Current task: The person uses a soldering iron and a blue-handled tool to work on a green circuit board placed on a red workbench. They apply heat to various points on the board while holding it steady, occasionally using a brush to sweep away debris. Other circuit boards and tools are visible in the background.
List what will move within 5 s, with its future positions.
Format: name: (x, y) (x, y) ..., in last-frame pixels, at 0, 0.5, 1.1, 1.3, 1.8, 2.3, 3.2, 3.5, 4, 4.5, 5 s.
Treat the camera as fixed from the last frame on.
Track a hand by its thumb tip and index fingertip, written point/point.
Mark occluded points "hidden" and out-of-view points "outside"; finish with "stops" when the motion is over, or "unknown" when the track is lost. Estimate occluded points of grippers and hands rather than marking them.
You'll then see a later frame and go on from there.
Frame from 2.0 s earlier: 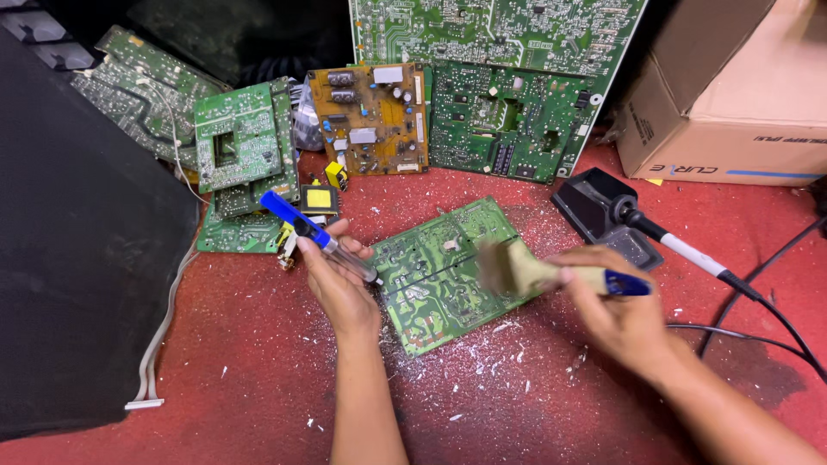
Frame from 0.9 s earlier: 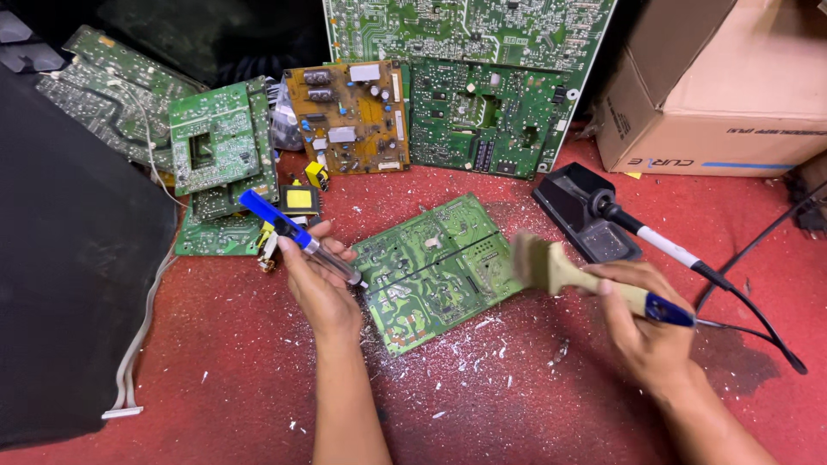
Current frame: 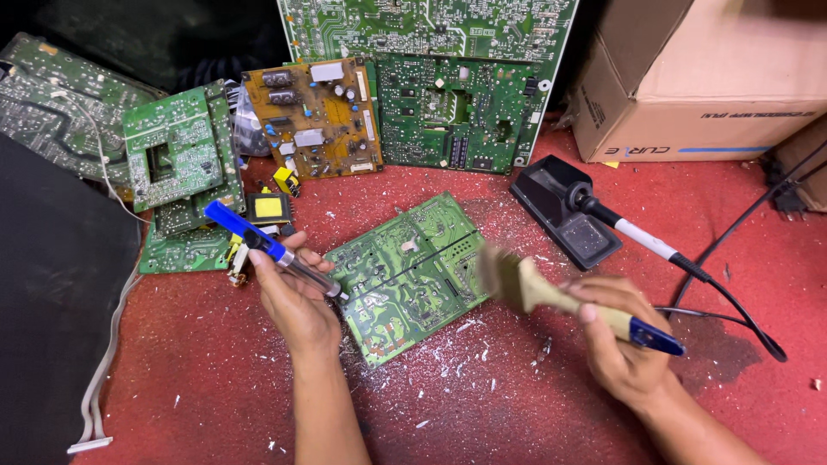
blue desoldering pump: (275, 251) (272, 253) (267, 253) (267, 255) (267, 256) (278, 254) (355, 233) (295, 250) (251, 249) (257, 263) (298, 257)
paintbrush with blue-tipped handle: (575, 304) (465, 354) (466, 357) (489, 336) (474, 353) (487, 351) (493, 281) (516, 259) (447, 253) (415, 287) (477, 272)
left hand: (254, 258)/(301, 237) (253, 258)/(294, 236) (247, 261)/(290, 238) (246, 261)/(290, 239) (247, 264)/(289, 239) (278, 272)/(290, 242) (347, 253)/(312, 220) (291, 264)/(292, 236) (235, 264)/(260, 230) (239, 276)/(268, 242) (295, 272)/(312, 239)
right hand: (584, 311)/(574, 295) (490, 392)/(476, 366) (474, 415)/(470, 389) (503, 374)/(492, 355) (485, 391)/(474, 365) (497, 388)/(489, 361) (497, 315)/(494, 292) (517, 292)/(517, 275) (450, 291)/(447, 268) (414, 320)/(410, 307) (480, 307)/(480, 287)

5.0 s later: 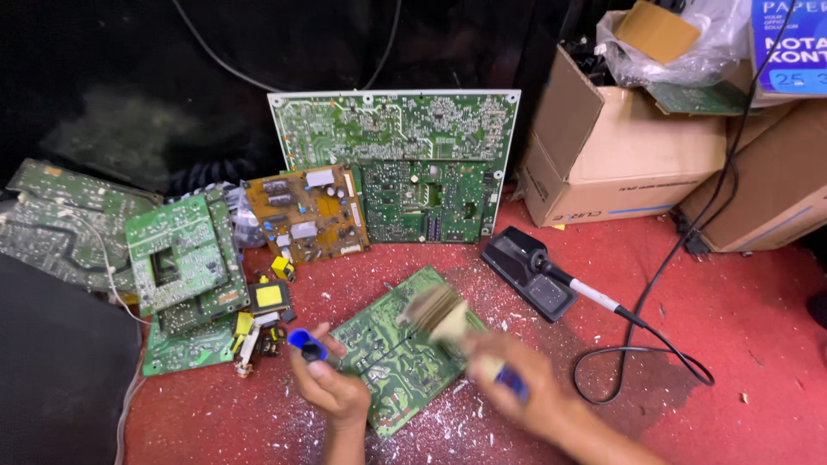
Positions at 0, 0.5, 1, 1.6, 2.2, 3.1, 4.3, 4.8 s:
blue desoldering pump: (311, 349) (304, 350) (287, 344) (319, 335) (298, 339) (297, 333) (356, 323) (316, 335)
paintbrush with blue-tipped handle: (468, 345) (524, 331) (507, 367) (531, 373) (536, 352) (522, 404) (553, 367) (553, 367)
soldering iron: (585, 291) (585, 291) (585, 291) (585, 291) (585, 291) (585, 291) (585, 291) (604, 287)
left hand: (311, 364)/(320, 329) (300, 363)/(315, 331) (285, 356)/(289, 328) (322, 357)/(324, 330) (291, 349)/(300, 322) (293, 342)/(291, 321) (349, 331)/(353, 305) (299, 339)/(319, 312)
right hand: (475, 375)/(472, 357) (530, 353)/(527, 340) (517, 392)/(511, 376) (544, 400)/(537, 384) (550, 378)/(548, 364) (540, 430)/(535, 419) (595, 369)/(602, 339) (597, 281)/(592, 274)

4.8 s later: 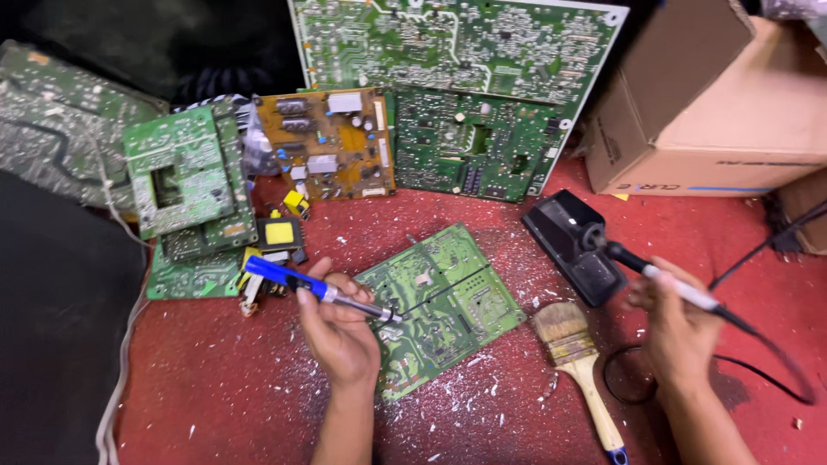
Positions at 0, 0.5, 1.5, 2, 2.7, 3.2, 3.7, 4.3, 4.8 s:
blue desoldering pump: (322, 289) (324, 276) (334, 290) (347, 286) (358, 285) (364, 287) (368, 288) stops
soldering iron: (669, 282) (711, 322) (527, 302) (537, 297) (535, 304) (535, 315) (536, 332) (536, 341) (537, 345)
left hand: (302, 293)/(328, 263) (315, 278)/(321, 246) (320, 293)/(347, 274) (344, 289)/(358, 264) (357, 292)/(369, 268) (365, 295)/(376, 271) (383, 295)/(379, 269) (386, 298)/(381, 269) (387, 301)/(384, 269)
right hand: (661, 272)/(655, 261) (685, 311)/(699, 302) (527, 300)/(519, 291) (533, 296)/(524, 291) (523, 307)/(517, 297) (517, 319)/(514, 310) (518, 337)/(520, 318) (514, 346)/(521, 328) (513, 347)/(520, 330)

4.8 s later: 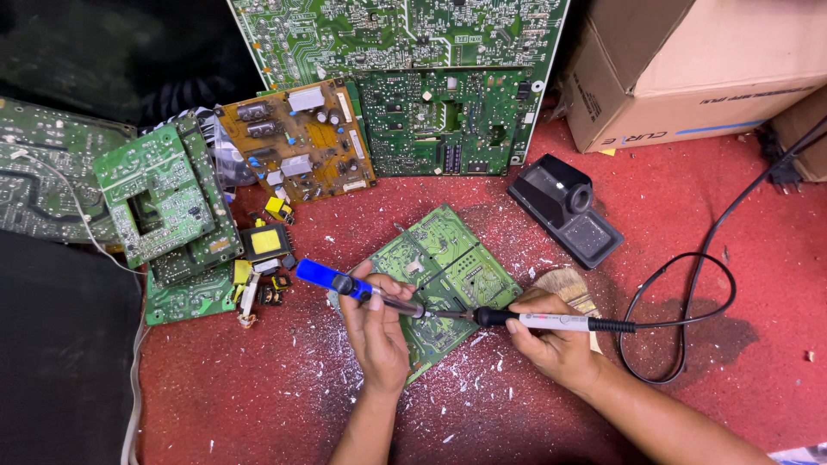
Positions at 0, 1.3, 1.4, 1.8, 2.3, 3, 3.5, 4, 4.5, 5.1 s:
blue desoldering pump: (362, 291) (340, 291) stops
soldering iron: (531, 320) (516, 304) (516, 303) (515, 304) (511, 315) (506, 329) (505, 334) (503, 343) (500, 349) (515, 316)
left hand: (376, 299)/(369, 267) (359, 294)/(342, 266) (359, 295)/(342, 266) (361, 297)/(342, 266) (362, 297)/(342, 267) (364, 298)/(343, 267) (365, 297)/(344, 266) (364, 296)/(336, 268) stops
right hand: (510, 325)/(514, 307) (509, 310)/(500, 290) (509, 310)/(500, 290) (508, 310)/(500, 291) (502, 317)/(494, 301) (496, 331)/(487, 316) (496, 337)/(487, 321) (493, 344)/(485, 327) (490, 354)/(482, 333) (507, 319)/(498, 304)

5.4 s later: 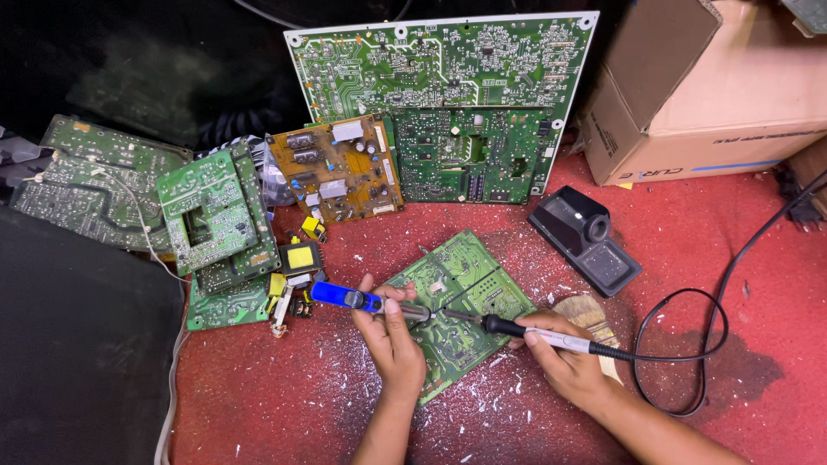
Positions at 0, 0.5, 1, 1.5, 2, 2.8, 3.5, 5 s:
blue desoldering pump: (371, 302) (371, 301) (373, 301) (372, 300) (361, 304) (352, 309) (366, 300) (342, 319)
soldering iron: (535, 335) (533, 337) (529, 344) (523, 347) (518, 340) (514, 333) (520, 336) (538, 320)
left hand: (391, 305)/(370, 279) (391, 306)/(371, 279) (392, 305)/(373, 278) (391, 304)/(373, 277) (372, 307)/(367, 278) (314, 309)/(363, 305) (377, 302)/(376, 279) (317, 323)/(370, 311)
right hand: (528, 337)/(518, 322) (525, 339)/(517, 325) (520, 346)/(511, 330) (513, 352)/(503, 335) (508, 345)/(497, 330) (504, 339)/(493, 324) (510, 342)/(498, 328) (531, 323)/(520, 308)

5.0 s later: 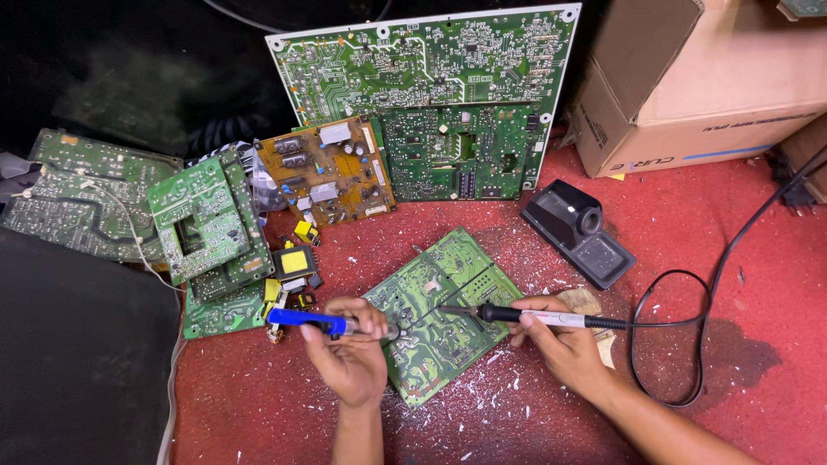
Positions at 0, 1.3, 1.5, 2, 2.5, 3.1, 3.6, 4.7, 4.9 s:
blue desoldering pump: (333, 324) (355, 316) (357, 316) (358, 317) (358, 311) (372, 307) (320, 327) (336, 331) (332, 330)
left hand: (308, 329)/(361, 315) (335, 319)/(380, 304) (337, 320)/(381, 306) (336, 324)/(382, 304) (374, 309)/(378, 291) (379, 304)/(391, 283) (284, 354)/(348, 321) (309, 316)/(320, 281) (300, 319)/(323, 296)

